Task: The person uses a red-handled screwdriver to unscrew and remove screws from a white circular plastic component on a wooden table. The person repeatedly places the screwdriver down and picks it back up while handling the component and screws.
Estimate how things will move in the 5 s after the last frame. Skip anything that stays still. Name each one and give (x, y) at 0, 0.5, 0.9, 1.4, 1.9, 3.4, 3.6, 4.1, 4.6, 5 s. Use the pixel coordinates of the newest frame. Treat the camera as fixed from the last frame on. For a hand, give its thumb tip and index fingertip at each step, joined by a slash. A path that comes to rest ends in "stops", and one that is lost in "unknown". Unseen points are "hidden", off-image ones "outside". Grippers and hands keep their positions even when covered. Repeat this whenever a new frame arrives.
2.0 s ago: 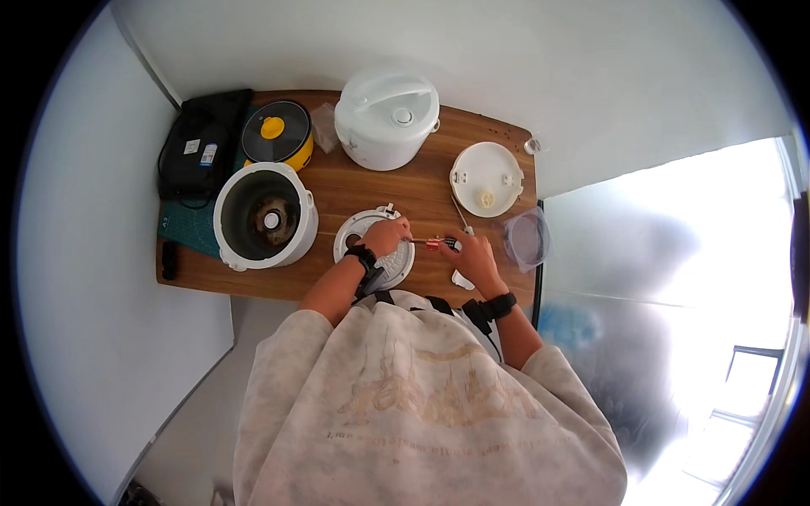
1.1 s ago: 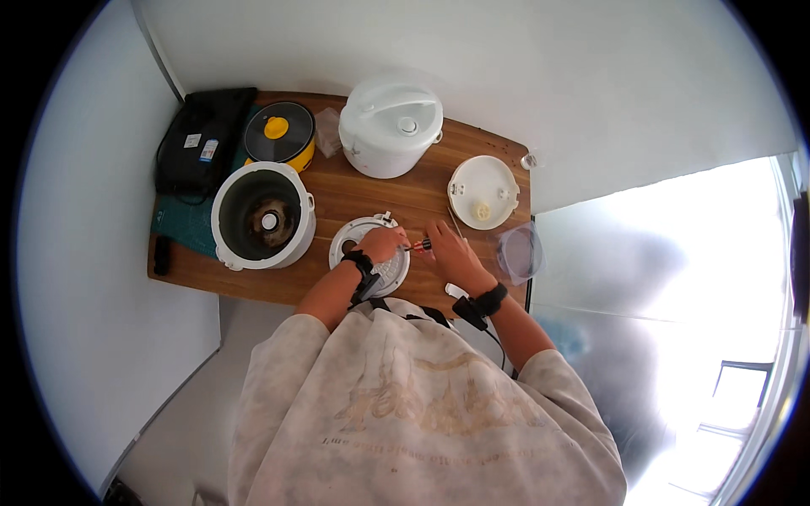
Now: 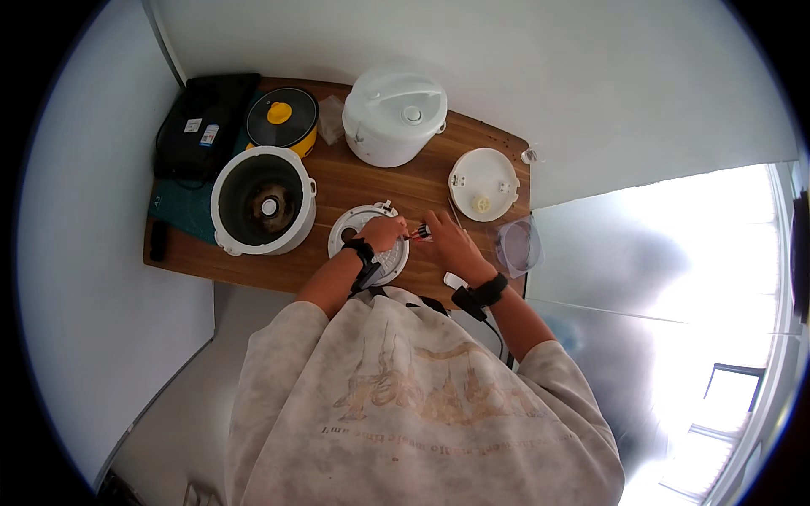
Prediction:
red-handled screwdriver: (420, 233) (425, 235) (425, 235) (424, 233) (427, 233) (441, 243) (441, 241) (437, 246) (429, 248) (416, 217)
left hand: (392, 239)/(404, 237) (392, 238)/(403, 237) (392, 238)/(403, 237) (392, 238)/(404, 237) (394, 236)/(406, 235) (402, 237)/(404, 235) (399, 242)/(398, 237) (369, 270)/(372, 264) (368, 238)/(374, 219) (355, 223)/(358, 200)
right hand: (417, 242)/(427, 218) (427, 240)/(436, 218) (426, 240)/(428, 219) (420, 237)/(431, 218) (430, 238)/(440, 223) (451, 243)/(458, 235) (452, 242)/(460, 234) (448, 246)/(456, 238) (436, 249)/(443, 240) (424, 219)/(430, 209)

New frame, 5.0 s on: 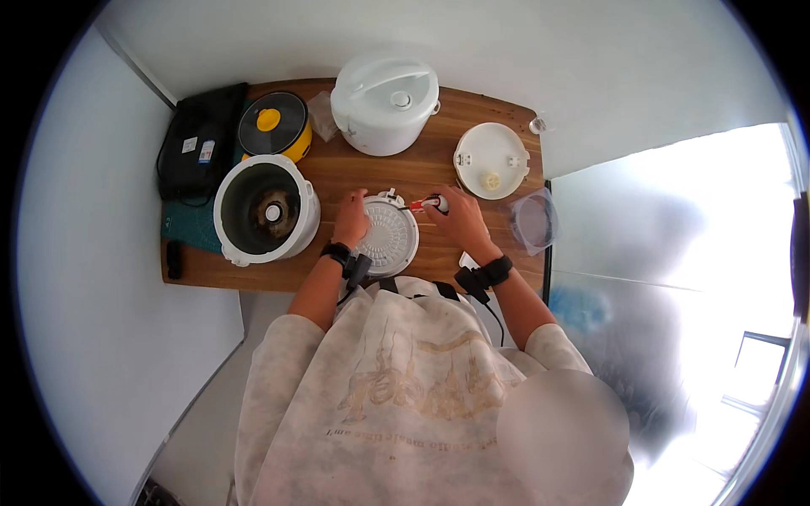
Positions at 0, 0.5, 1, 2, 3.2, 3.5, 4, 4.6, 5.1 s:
left hand: (365, 215)/(365, 192) (351, 221)/(352, 212) (358, 221)/(361, 208) (359, 222)/(361, 209) (359, 220)/(362, 209) (359, 220)/(362, 208) (360, 220)/(362, 208) (359, 219)/(362, 208) (362, 226)/(352, 229)
right hand: (428, 206)/(434, 195) (445, 204)/(451, 191) (427, 197)/(432, 184) (425, 198)/(431, 183) (418, 195)/(430, 176) (419, 198)/(427, 179) (409, 199)/(412, 181) (409, 189)/(417, 180) (416, 185)/(430, 172)

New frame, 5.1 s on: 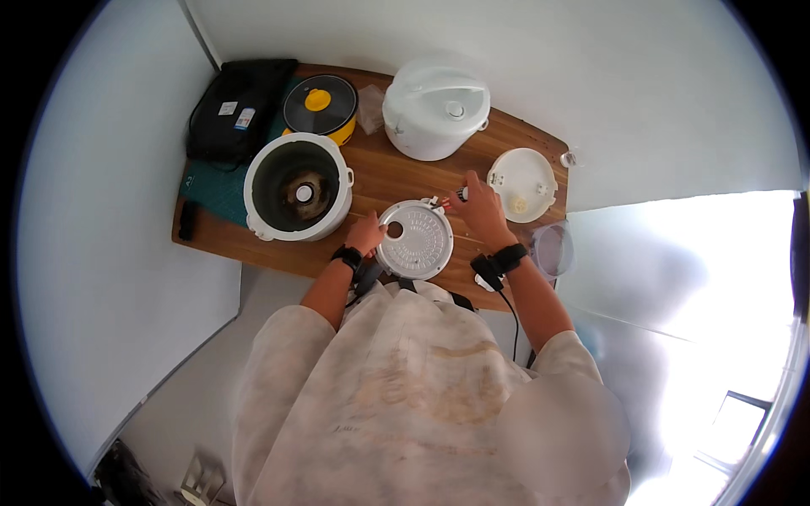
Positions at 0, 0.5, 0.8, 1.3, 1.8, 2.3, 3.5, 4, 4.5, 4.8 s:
red-handled screwdriver: (452, 199) (445, 180) (443, 173) (443, 167) (441, 164) (442, 169) (443, 170) (447, 173) stops
white circular inner lid with metal plate: (414, 239) (420, 206) (419, 210) (420, 213) (420, 213) (419, 213) stops
left hand: (386, 225)/(375, 226) (391, 214)/(379, 198) stops
right hand: (452, 194)/(466, 184) (451, 188)/(462, 180) (448, 179)/(460, 171) (443, 161)/(457, 153) (440, 162)/(452, 147) (446, 171)/(454, 152) (442, 167)/(448, 148) (443, 172)/(451, 158) (453, 172)/(462, 163) (456, 171)/(464, 165)

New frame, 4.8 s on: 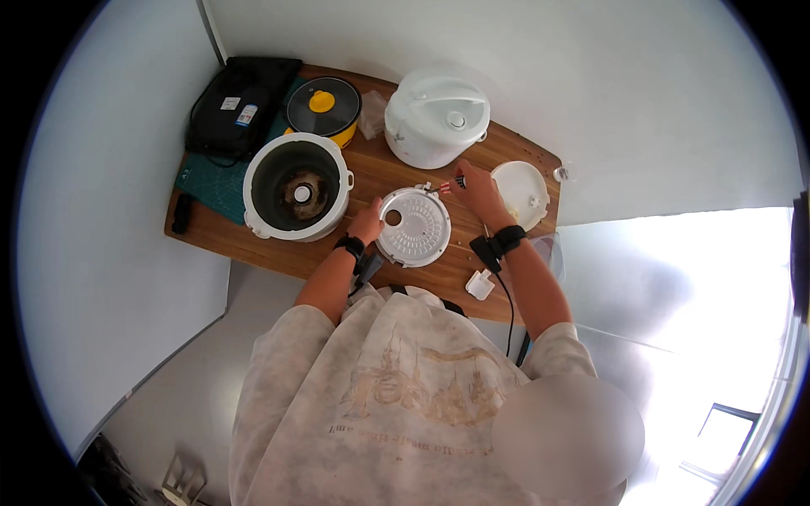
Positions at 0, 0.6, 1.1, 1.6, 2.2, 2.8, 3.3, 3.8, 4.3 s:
red-handled screwdriver: (447, 187) (470, 215) (479, 227) (481, 231) (479, 240) (458, 217) (432, 191) stops
left hand: (381, 222)/(377, 204) (418, 200)/(422, 192) (418, 195)/(418, 195) (414, 196)/(413, 195) (414, 231)/(416, 232) (379, 215)/(375, 205) (395, 209)/(400, 197) stops
right hand: (453, 181)/(460, 175) (477, 214)/(485, 207) (485, 227)/(493, 222) (487, 233)/(495, 227) (488, 239)/(493, 233) (465, 216)/(473, 210) (439, 191)/(443, 185) stops

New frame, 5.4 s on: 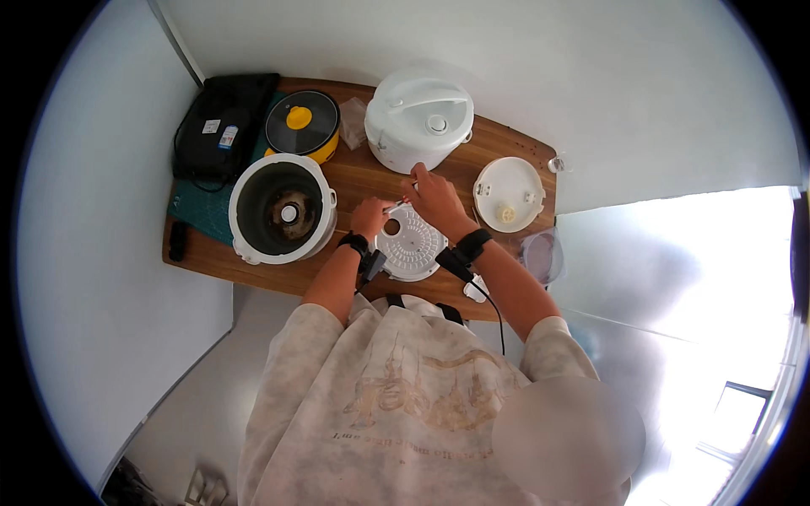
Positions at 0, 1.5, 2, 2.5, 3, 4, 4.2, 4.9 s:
left hand: (387, 215)/(394, 203) (389, 215)/(396, 202) (389, 213)/(395, 203) (389, 215)/(395, 203) (386, 213)/(393, 203) (386, 214)/(391, 204) (385, 215)/(385, 207) (380, 228)/(379, 215)
right hand: (405, 183)/(418, 178) (399, 196)/(403, 183) (407, 194)/(409, 172) (412, 190)/(418, 172) (416, 194)/(417, 176) (416, 191)/(414, 174) (408, 195)/(406, 179) (405, 192)/(408, 176)

